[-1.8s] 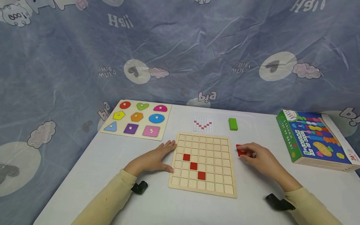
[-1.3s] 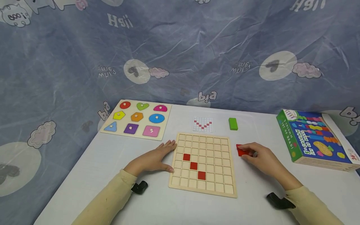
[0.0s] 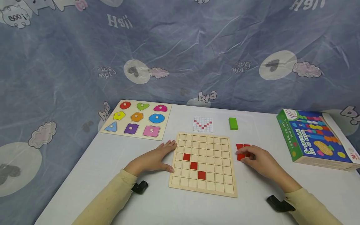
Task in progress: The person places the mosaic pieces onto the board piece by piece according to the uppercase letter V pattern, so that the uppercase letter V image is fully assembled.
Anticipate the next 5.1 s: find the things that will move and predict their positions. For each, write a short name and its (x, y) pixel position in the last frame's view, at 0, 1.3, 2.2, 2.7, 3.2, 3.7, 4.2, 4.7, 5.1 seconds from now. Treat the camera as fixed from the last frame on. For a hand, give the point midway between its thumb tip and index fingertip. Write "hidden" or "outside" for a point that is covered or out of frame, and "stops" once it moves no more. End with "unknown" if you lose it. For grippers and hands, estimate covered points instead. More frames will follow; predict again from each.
red square mosaic tile: (240, 157) (238, 157) (229, 155) (222, 155) (213, 155) (206, 153) (198, 152) (189, 148) (185, 148)
right hand: (244, 157) (243, 158) (234, 156) (227, 156) (218, 156) (210, 154) (202, 151) (194, 147) (189, 147)

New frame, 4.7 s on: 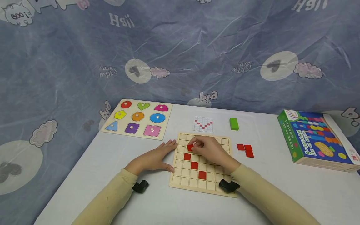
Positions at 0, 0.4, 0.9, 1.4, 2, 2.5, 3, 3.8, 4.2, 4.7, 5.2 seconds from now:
red square mosaic tile: (190, 148) (186, 148) (182, 148) stops
right hand: (194, 147) (190, 147) (187, 148) (185, 149) (185, 150) (185, 149) (188, 150) (201, 154) (210, 156) (220, 158) (234, 157)

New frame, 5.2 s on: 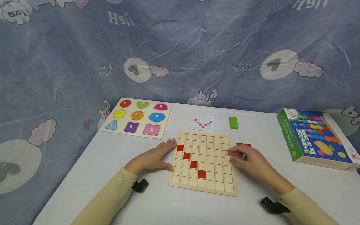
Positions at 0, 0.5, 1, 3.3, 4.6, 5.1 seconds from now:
red square mosaic tile: (249, 152) (249, 152) (249, 152) (243, 158) (226, 165) (218, 167)
right hand: (234, 156) (245, 154) (252, 152) (248, 157) (231, 165) (223, 168)

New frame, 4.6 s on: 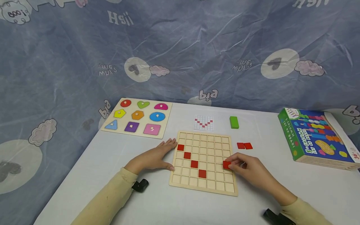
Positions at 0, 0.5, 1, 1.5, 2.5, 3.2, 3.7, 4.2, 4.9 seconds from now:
red square mosaic tile: (227, 165) (219, 167) (214, 167) (211, 166) stops
right hand: (232, 165) (224, 168) (219, 168) (216, 167) (214, 168) (216, 167) (223, 166) (234, 157) (245, 146)

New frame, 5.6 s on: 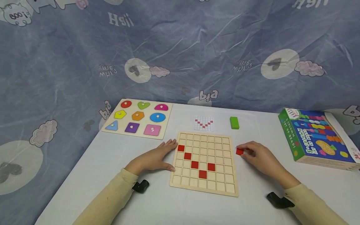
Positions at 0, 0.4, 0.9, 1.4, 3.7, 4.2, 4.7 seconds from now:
red square mosaic tile: (240, 152) (240, 152) (241, 152) (240, 153) (221, 160) stops
right hand: (244, 152) (245, 152) (244, 153) (245, 153) (227, 160) stops

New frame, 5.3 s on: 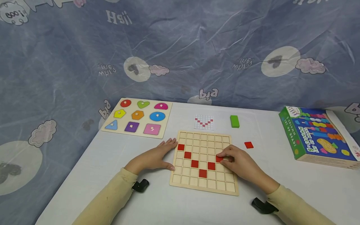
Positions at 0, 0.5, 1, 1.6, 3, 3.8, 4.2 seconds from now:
red square mosaic tile: (249, 145) (249, 145) (249, 145) (249, 145) (248, 146) (243, 154) (244, 154)
right hand: (223, 161) (224, 160) (228, 160) (238, 157) (252, 147) (247, 154) (247, 155)

